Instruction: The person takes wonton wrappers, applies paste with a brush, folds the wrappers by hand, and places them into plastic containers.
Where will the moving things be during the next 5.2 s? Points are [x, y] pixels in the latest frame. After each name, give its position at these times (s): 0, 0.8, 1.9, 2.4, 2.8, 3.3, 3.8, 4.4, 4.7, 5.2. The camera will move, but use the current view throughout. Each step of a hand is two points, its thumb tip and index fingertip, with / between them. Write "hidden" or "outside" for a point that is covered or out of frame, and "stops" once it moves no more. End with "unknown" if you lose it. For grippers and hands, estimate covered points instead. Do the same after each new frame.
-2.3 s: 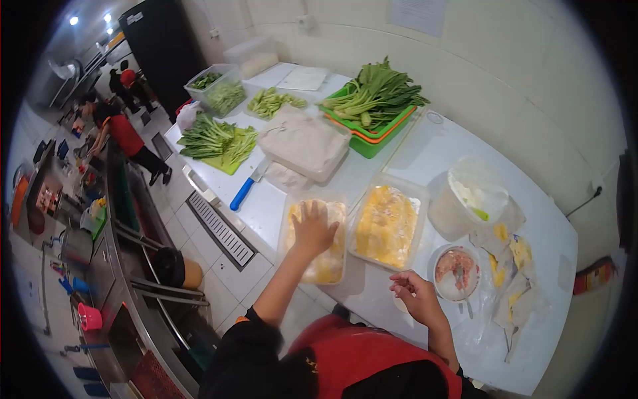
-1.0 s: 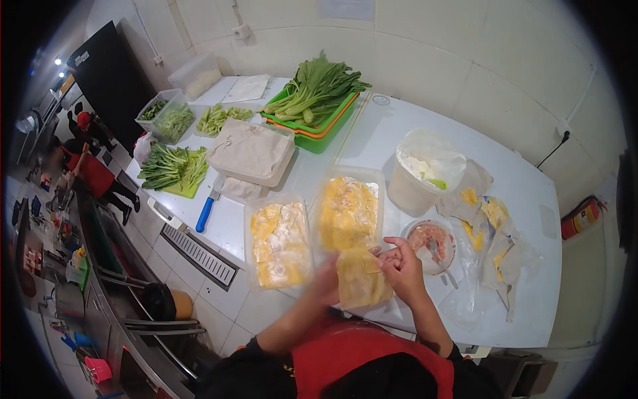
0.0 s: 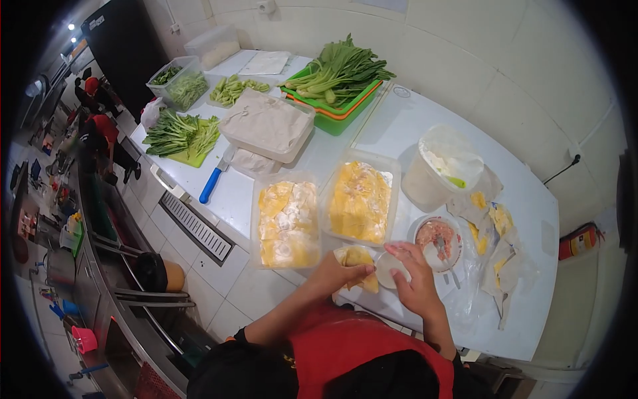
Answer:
yellow wonton wrapper: [358, 267] [341, 267] [271, 200] [276, 197] hidden hidden hidden hidden hidden hidden
yellow wonton wrapper: hidden hidden hidden hidden hidden hidden [352, 175] [390, 263] [382, 271] [325, 247]
left hand: [372, 267]/[367, 267] [350, 279]/[342, 272] [269, 190]/[264, 189] [276, 209]/[259, 189] [292, 211]/[274, 192] [311, 201]/[304, 178] [350, 200]/[355, 190] [397, 268]/[400, 234] [361, 256]/[394, 253] [328, 236]/[331, 234]
right hand: [398, 269]/[388, 247] [358, 274]/[343, 244] [358, 259]/[354, 248] [361, 264]/[356, 254] [360, 268]/[355, 259] [393, 259]/[389, 249] [410, 273]/[407, 263] [401, 260]/[412, 231] [396, 262]/[408, 243] [389, 295]/[398, 277]

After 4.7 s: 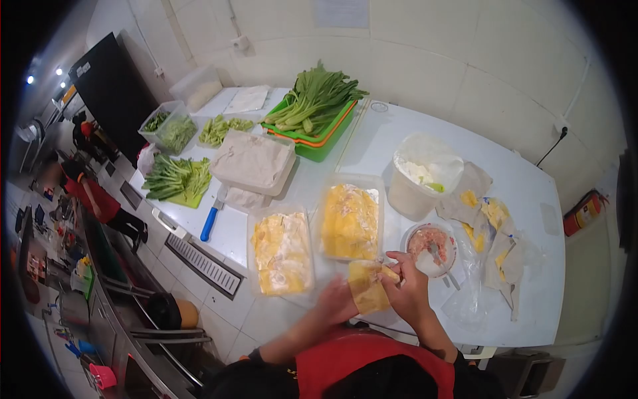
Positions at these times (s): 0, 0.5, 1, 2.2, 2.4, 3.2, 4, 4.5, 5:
yellow wonton wrapper: [370, 285] [317, 269] [345, 280] [346, 289] [346, 287] [256, 244] [258, 244] hidden hidden
left hand: [344, 273]/[380, 266] [316, 259]/[321, 257] [353, 278]/[354, 271] [356, 294]/[356, 294] [350, 293]/[352, 288] [256, 250]/[243, 240] [284, 265]/[278, 246] [277, 251]/[258, 234] [340, 225]/[339, 209]
right hand: [382, 275]/[390, 255] [387, 307]/[394, 288] [379, 283]/[357, 269] [358, 288]/[349, 264] [356, 280]/[351, 260] [368, 280]/[363, 272] [359, 284]/[353, 276] [368, 283]/[363, 273] [386, 282]/[381, 273]

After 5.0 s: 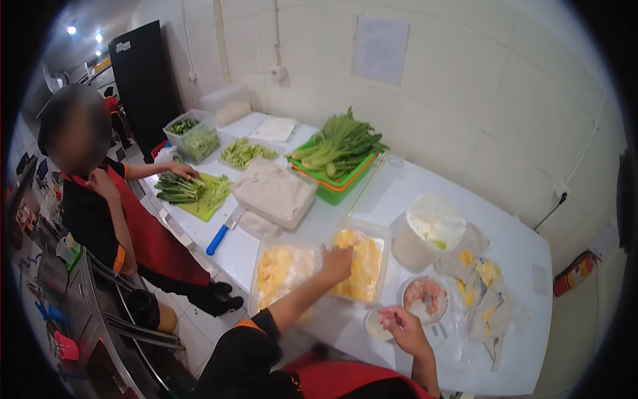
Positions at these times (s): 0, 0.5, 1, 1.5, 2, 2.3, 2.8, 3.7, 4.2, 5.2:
yellow wonton wrapper: [345, 241] [377, 282] [357, 319] [331, 296] [351, 308] [352, 310] [357, 309] [270, 283] [266, 284] [268, 289]
left hand: [346, 266]/[347, 252] [376, 291]/[382, 278] [347, 298]/[376, 303] [336, 284]/[340, 282] [361, 306]/[360, 301] [356, 298]/[360, 295] [368, 318]/[364, 317] [267, 282]/[264, 277] [275, 295]/[258, 277] [301, 291]/[284, 273]
right hand: [385, 322]/[381, 313] [399, 308]/[410, 283] [383, 312]/[395, 287] [375, 348]/[386, 325] [384, 307]/[366, 292] [370, 312]/[378, 292] [370, 313]/[369, 288] [350, 311]/[345, 304] [356, 315]/[351, 305] [347, 322]/[341, 314]

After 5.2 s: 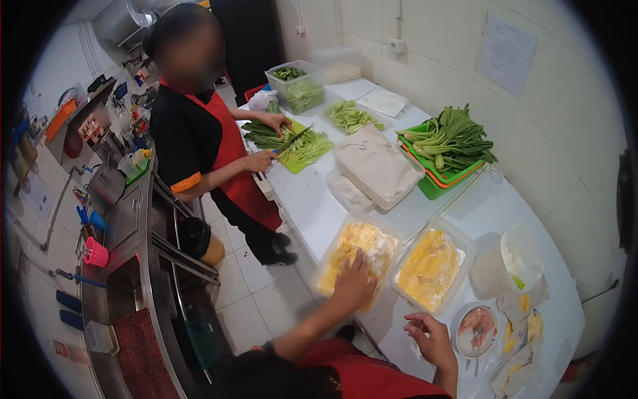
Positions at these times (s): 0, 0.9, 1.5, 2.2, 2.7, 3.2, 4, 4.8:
yellow wonton wrapper: hidden hidden [435, 238] [454, 318] [427, 337] [404, 320] [416, 326] [382, 325]
left hand: [374, 279]/[364, 255] [359, 270]/[345, 247] [432, 259]/[437, 254] [458, 312]/[462, 306] [425, 317]/[435, 319] [410, 316]/[414, 314] [423, 322]/[425, 321] [387, 328]/[382, 324]
right hand: [409, 330]/[408, 319] [416, 332]/[414, 321] [461, 344]/[463, 332] [462, 324]/[488, 304] [442, 334]/[457, 321] [420, 361]/[434, 344] [432, 335]/[445, 316] [392, 327]/[397, 308]

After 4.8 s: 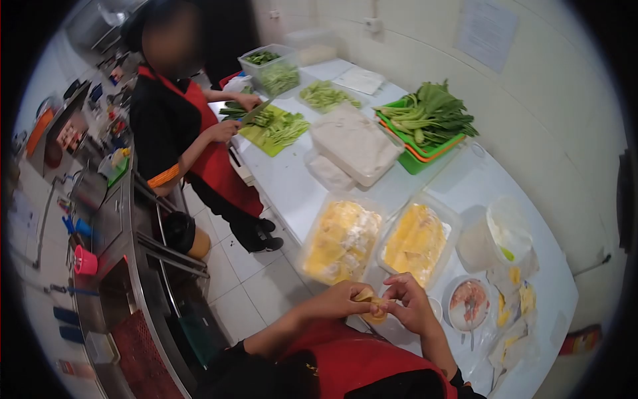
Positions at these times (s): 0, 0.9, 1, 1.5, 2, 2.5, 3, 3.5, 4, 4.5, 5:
clear plastic container of folded wontons: [342, 240] [342, 240] [342, 240] [343, 242] [344, 233] [416, 218] [431, 224] [423, 236] [414, 251] [416, 251] [429, 245]
lime green plastic spoon: [506, 253] [506, 253] [506, 253] [506, 253] [507, 245] [516, 243] [529, 245] [463, 229] [472, 212] [538, 228] [519, 243]
yellow wonton wrapper: [371, 303] [325, 246] [322, 246] hidden hidden hidden hidden hidden hidden hidden hidden
left hand: [376, 306]/[371, 302] [290, 259]/[286, 244] [302, 263]/[294, 245] [307, 271]/[312, 247] [294, 260]/[305, 233] [374, 239]/[382, 207] [399, 246]/[396, 213] [389, 255]/[390, 222] [376, 267]/[380, 234] [376, 264]/[381, 235] [392, 263]/[394, 229]
right hand: [381, 305]/[385, 285] [324, 251]/[324, 238] [325, 249]/[325, 235] [370, 236]/[369, 216] [507, 247]/[511, 242] [514, 245]/[514, 243] [543, 255]/[542, 250] [479, 230]/[477, 224] [482, 215]/[481, 210] [547, 234]/[545, 233] [526, 245]/[526, 242]

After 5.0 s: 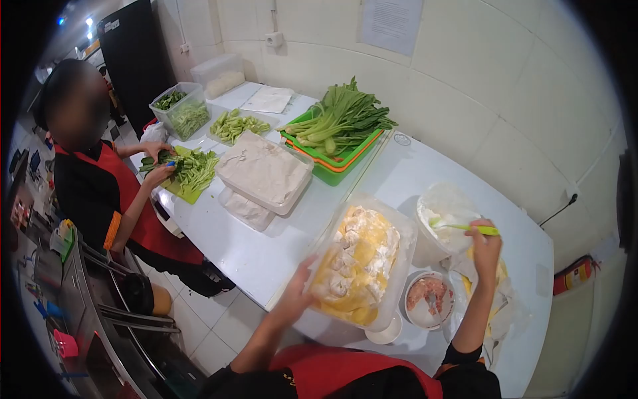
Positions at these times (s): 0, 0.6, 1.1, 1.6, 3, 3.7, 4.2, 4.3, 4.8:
clear plastic container of folded wontons: [359, 261] [347, 269] [264, 291] [279, 279] [277, 270] stops
lime green plastic spoon: [465, 227] [406, 258] [454, 226] [451, 238] stops
yellow wonton wrapper: hidden hidden hidden [354, 244] [329, 290] [342, 305] [332, 302] [331, 301] [303, 286]
left hand: [319, 294]/[315, 256] [305, 301]/[304, 265] [215, 320]/[221, 284] [245, 313]/[243, 287] [340, 284]/[342, 280] [339, 290]/[345, 283] [344, 311]/[335, 305] [342, 308]/[333, 307] [297, 279]/[298, 285]
right hand: [472, 229]/[471, 225] [424, 258]/[420, 256] [475, 216]/[480, 206] [363, 236]/[362, 225] [399, 341]/[386, 324] [362, 293]/[369, 274] [348, 303]/[340, 281] [346, 300]/[340, 279] [307, 277]/[306, 260]

